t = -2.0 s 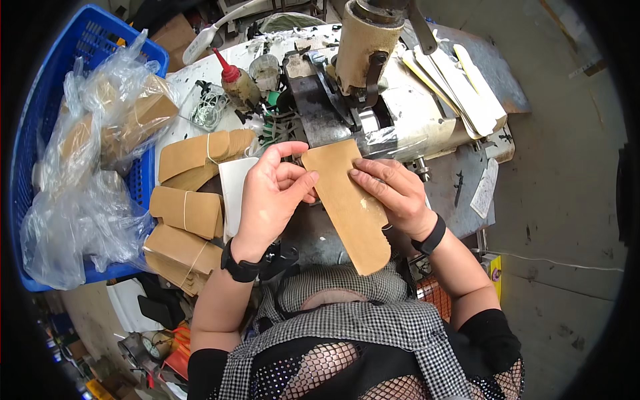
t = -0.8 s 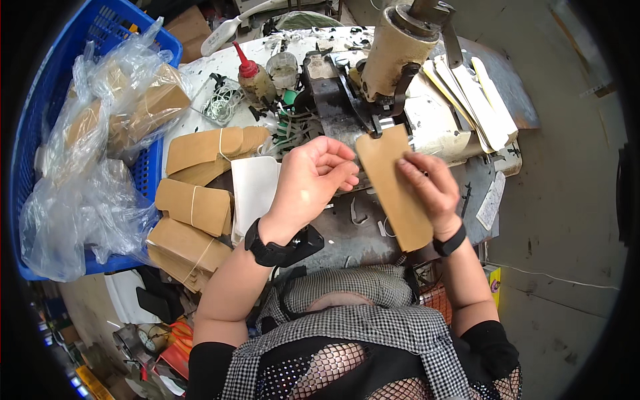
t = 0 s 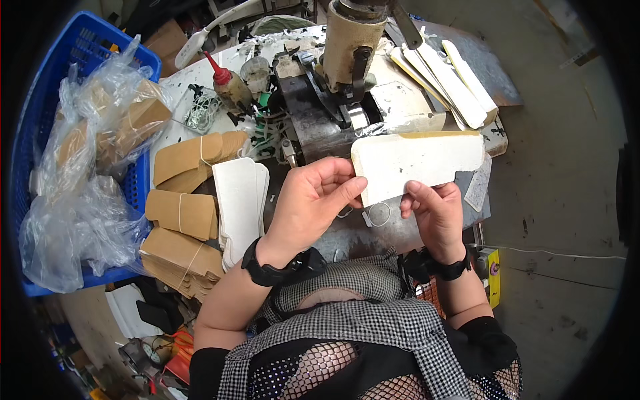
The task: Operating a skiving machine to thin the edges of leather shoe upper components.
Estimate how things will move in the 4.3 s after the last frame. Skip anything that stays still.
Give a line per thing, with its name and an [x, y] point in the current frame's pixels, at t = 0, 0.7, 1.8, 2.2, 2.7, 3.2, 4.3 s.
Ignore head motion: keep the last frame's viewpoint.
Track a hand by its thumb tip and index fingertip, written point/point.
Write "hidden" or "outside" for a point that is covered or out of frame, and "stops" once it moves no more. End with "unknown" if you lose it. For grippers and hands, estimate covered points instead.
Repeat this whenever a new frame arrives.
tan leather piece with white backing: [418, 163] [408, 200] [377, 215] stops
metal lifting lever: [406, 25] [406, 25] outside outside outside stops
left hand: [361, 181]/[367, 173] [329, 381]/[335, 377] outside [326, 199]/[332, 187] [333, 145]/[327, 136] [329, 141]/[324, 134] [304, 112]/[318, 95]
right hand: [414, 183]/[409, 177] [419, 198]/[418, 200] outside [389, 135]/[368, 121] [371, 148]/[356, 133] [378, 128]/[374, 115] [316, 72]/[318, 62]

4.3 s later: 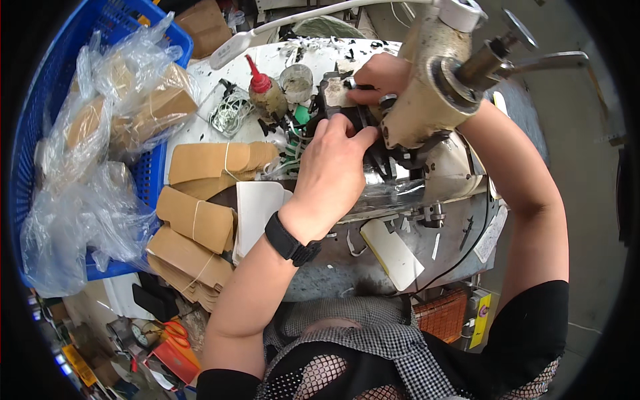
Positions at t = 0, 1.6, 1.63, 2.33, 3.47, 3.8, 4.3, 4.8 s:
black metal edge guide: [364, 125] [316, 108] stops
left hand: [346, 150]/[364, 134] [387, 161]/[382, 136] [388, 160]/[383, 135] [390, 154]/[381, 133] [386, 155]/[377, 130] [387, 151]/[374, 127] [387, 152]/[376, 127] [385, 150]/[370, 128]
right hand: [361, 98]/[364, 87] [422, 146]/[427, 132] [428, 148]/[429, 136] [411, 122]/[405, 147] [410, 145]/[404, 141] [407, 143]/[411, 151] [408, 145]/[404, 149] [414, 144]/[421, 156]

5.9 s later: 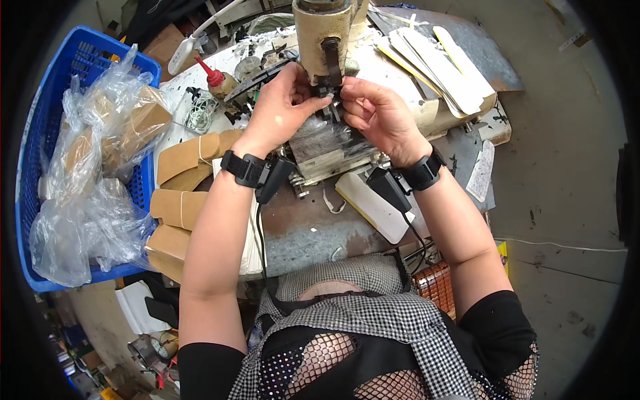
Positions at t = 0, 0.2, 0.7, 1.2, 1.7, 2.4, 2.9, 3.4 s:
metal presser foot: [329, 100] [327, 100] [323, 101] [326, 101] [325, 102] [299, 155] [298, 201] [309, 248]
left hand: [327, 99]/[314, 80] [326, 101]/[315, 76] [322, 102]/[315, 76] [324, 102]/[319, 75] [323, 100]/[318, 73] [287, 151]/[292, 157] [284, 203]/[300, 205] [310, 256]/[313, 265]
right hand: [348, 88]/[343, 83] [349, 89]/[342, 84] [400, 27]/[381, 31] outside [327, 121]/[333, 111] [309, 160]/[311, 148] [310, 200]/[305, 173] [330, 248]/[325, 231]

